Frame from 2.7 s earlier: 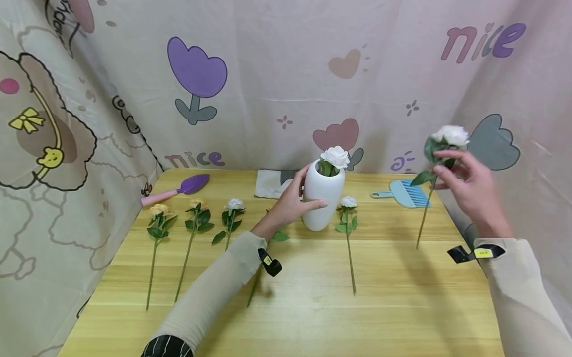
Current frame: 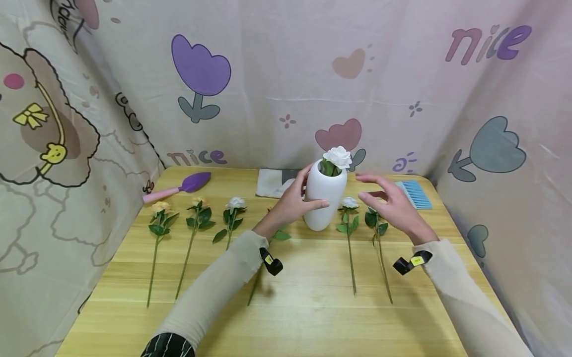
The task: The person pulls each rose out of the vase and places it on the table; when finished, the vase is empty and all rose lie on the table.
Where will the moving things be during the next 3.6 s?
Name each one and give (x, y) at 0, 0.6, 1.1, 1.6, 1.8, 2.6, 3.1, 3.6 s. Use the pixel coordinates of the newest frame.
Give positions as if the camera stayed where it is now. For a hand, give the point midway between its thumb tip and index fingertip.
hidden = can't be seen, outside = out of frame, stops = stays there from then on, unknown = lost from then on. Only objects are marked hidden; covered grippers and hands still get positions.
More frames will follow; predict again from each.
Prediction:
white rose with light green leaves: (334, 162) (335, 160) (349, 146) (402, 115) (444, 101) (461, 174) (428, 223) (414, 240)
right hand: (354, 185) (324, 173) (341, 151) (399, 108) (446, 92) (461, 168) (423, 218) (406, 232)

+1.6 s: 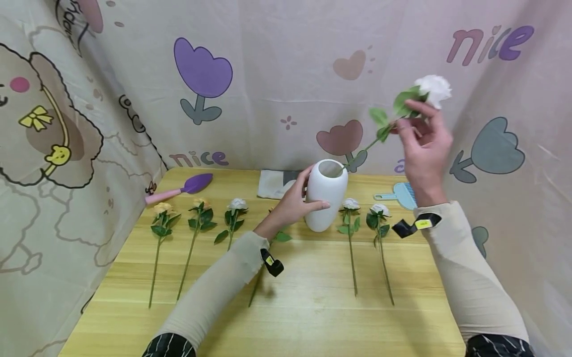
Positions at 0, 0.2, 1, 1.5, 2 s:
white rose with light green leaves: (402, 116) (444, 102) (463, 175) (429, 225) (416, 241)
right hand: (399, 109) (446, 93) (462, 169) (425, 219) (408, 234)

